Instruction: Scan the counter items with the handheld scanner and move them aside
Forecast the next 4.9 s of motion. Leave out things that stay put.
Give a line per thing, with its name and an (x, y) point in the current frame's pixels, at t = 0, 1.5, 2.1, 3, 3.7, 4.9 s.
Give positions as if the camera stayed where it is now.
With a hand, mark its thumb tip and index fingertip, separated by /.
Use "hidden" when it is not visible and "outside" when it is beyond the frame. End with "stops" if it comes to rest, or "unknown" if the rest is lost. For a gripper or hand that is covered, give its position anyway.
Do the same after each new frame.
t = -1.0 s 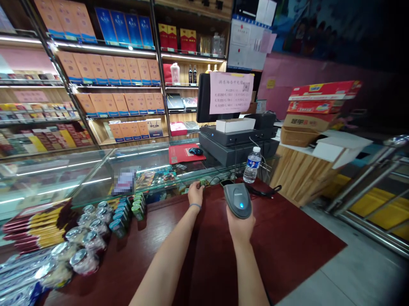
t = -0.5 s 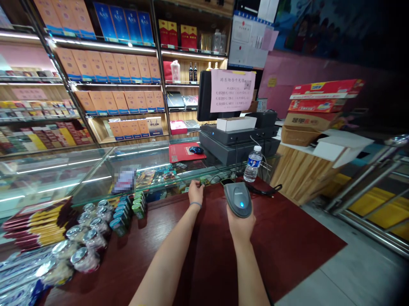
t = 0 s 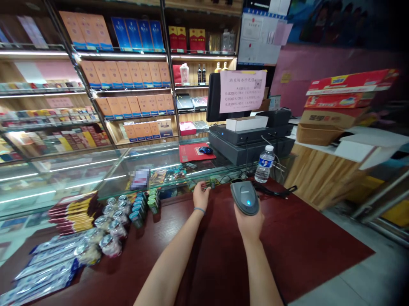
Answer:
gray handheld barcode scanner: (245, 197) (208, 207) (207, 208) (183, 236) (194, 220) (246, 200)
small green mint tin: (153, 207) (153, 203) (156, 208) (151, 215) (151, 213) (213, 186)
left hand: (209, 187)/(206, 183) (161, 205)/(147, 198) (163, 208)/(158, 203) (150, 211)/(153, 205) (151, 210)/(156, 205) (217, 189)/(213, 186)
right hand: (236, 201)/(247, 197) (204, 215)/(211, 207) (203, 215)/(210, 208) (192, 241)/(184, 228) (198, 227)/(196, 216) (234, 204)/(243, 198)

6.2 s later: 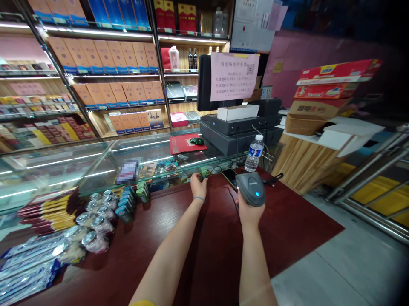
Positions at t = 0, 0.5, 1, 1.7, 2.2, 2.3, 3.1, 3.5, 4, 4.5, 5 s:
gray handheld barcode scanner: (251, 189) (223, 190) (195, 203) (192, 206) (193, 204) (192, 205) (180, 217) (205, 194) (235, 184) (244, 186) (245, 187)
small green mint tin: (142, 195) (142, 195) (142, 195) (143, 196) (149, 196) (152, 197) (149, 198) (159, 198) (193, 188) (206, 181) (204, 176)
left hand: (206, 179)/(201, 175) (172, 191)/(167, 185) (148, 200)/(135, 190) (148, 196)/(141, 194) (154, 198)/(150, 195) (151, 196)/(154, 193) (145, 195)/(152, 192) (158, 198)/(158, 194) (196, 191)/(193, 187) (206, 184)/(204, 180) (205, 180)/(202, 178)
right hand: (237, 191)/(242, 187) (214, 196)/(223, 190) (193, 209)/(197, 201) (191, 212)/(194, 202) (193, 211)/(195, 201) (193, 212)/(194, 202) (187, 222)/(183, 212) (202, 201)/(208, 194) (226, 190)/(237, 183) (233, 191)/(242, 185) (233, 190)/(244, 185)

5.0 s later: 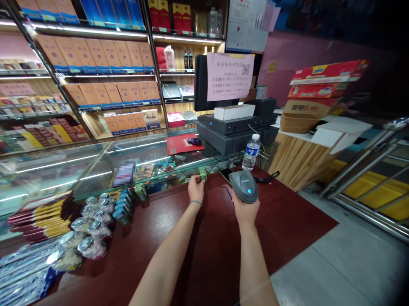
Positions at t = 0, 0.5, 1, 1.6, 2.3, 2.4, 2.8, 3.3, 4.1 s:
gray handheld barcode scanner: (243, 186) (243, 186) (238, 185) (210, 190) (190, 204) (189, 205) (189, 204) (189, 205) (177, 222)
small green mint tin: (141, 192) (141, 192) (141, 192) (141, 192) (141, 192) (140, 191) (138, 193) (150, 200) (142, 203)
left hand: (203, 180)/(201, 178) (204, 180)/(201, 178) (200, 182)/(195, 177) (153, 197)/(147, 194) (151, 194)/(134, 188) (149, 193)/(134, 188) (145, 195)/(136, 189) (155, 202)/(147, 195) (142, 200)/(145, 196)
right hand: (232, 190)/(242, 184) (232, 190)/(241, 185) (228, 190)/(237, 185) (205, 197)/(213, 192) (192, 210)/(193, 202) (192, 211)/(193, 202) (191, 211)/(192, 201) (189, 212)/(192, 203) (185, 227)/(181, 216)

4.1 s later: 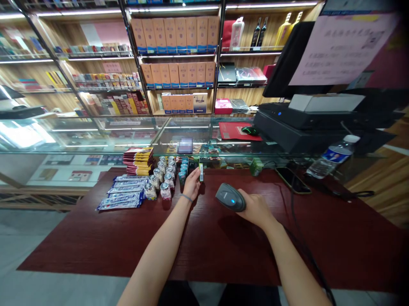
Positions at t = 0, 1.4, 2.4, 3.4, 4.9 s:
gray handheld barcode scanner: (231, 198) (299, 182) (317, 189) (311, 187) (252, 189)
small green mint tin: (201, 173) (243, 178) (259, 170) stops
left hand: (201, 170)/(201, 167) (245, 181)/(242, 177) (261, 175)/(257, 172) (257, 174)/(250, 165) (201, 163)/(195, 159)
right hand: (237, 205)/(235, 194) (290, 187)/(303, 184) (301, 189)/(319, 187) (298, 188)/(312, 187) (249, 192)/(255, 185)

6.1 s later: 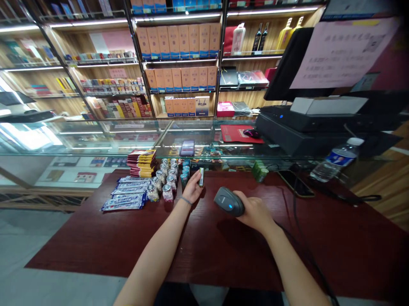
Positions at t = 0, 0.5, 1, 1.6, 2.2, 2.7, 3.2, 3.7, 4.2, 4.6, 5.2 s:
gray handheld barcode scanner: (229, 202) (230, 202) (265, 189) (319, 191) (372, 206) (375, 208) (369, 206) (336, 195) (279, 185) (254, 190) (249, 192)
small green mint tin: (201, 177) (201, 176) (208, 179) (239, 179) (266, 179) stops
left hand: (202, 174)/(201, 170) (201, 173)/(201, 170) (209, 177)/(205, 175) (242, 181)/(233, 176) (267, 183)/(263, 179) (266, 181)/(263, 177) (264, 181)/(260, 177) (241, 180)/(235, 173) (193, 180)/(187, 174) (192, 183)/(184, 172) (193, 185)/(185, 172)
right hand: (238, 208)/(233, 195) (238, 208)/(235, 200) (256, 194)/(265, 188) (298, 188)/(302, 191) (343, 195)/(334, 203) (347, 195)/(337, 204) (340, 194)/(331, 203) (311, 189)/(313, 196) (265, 189)/(277, 187) (247, 196)/(256, 190) (242, 199)/(250, 192)

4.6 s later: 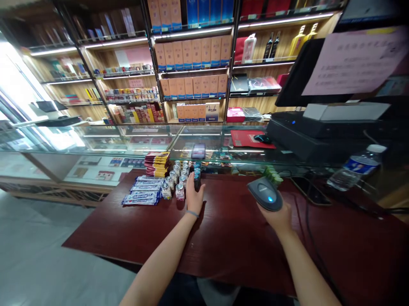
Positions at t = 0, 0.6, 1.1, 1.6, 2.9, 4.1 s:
gray handheld barcode scanner: (265, 194) (259, 195) (258, 195) (258, 195) (237, 210) (291, 191)
small blue mint tin: (197, 183) (197, 181) (198, 182) (206, 185) (205, 186) (212, 187)
left hand: (203, 184)/(195, 173) (204, 186)/(196, 174) (201, 186)/(199, 178) (208, 186)/(202, 176) (206, 183)/(202, 177) (214, 185)/(212, 180)
right hand: (257, 199)/(266, 194) (253, 201)/(261, 195) (253, 200)/(260, 193) (253, 201)/(260, 193) (246, 216)/(239, 201) (277, 194)/(290, 189)

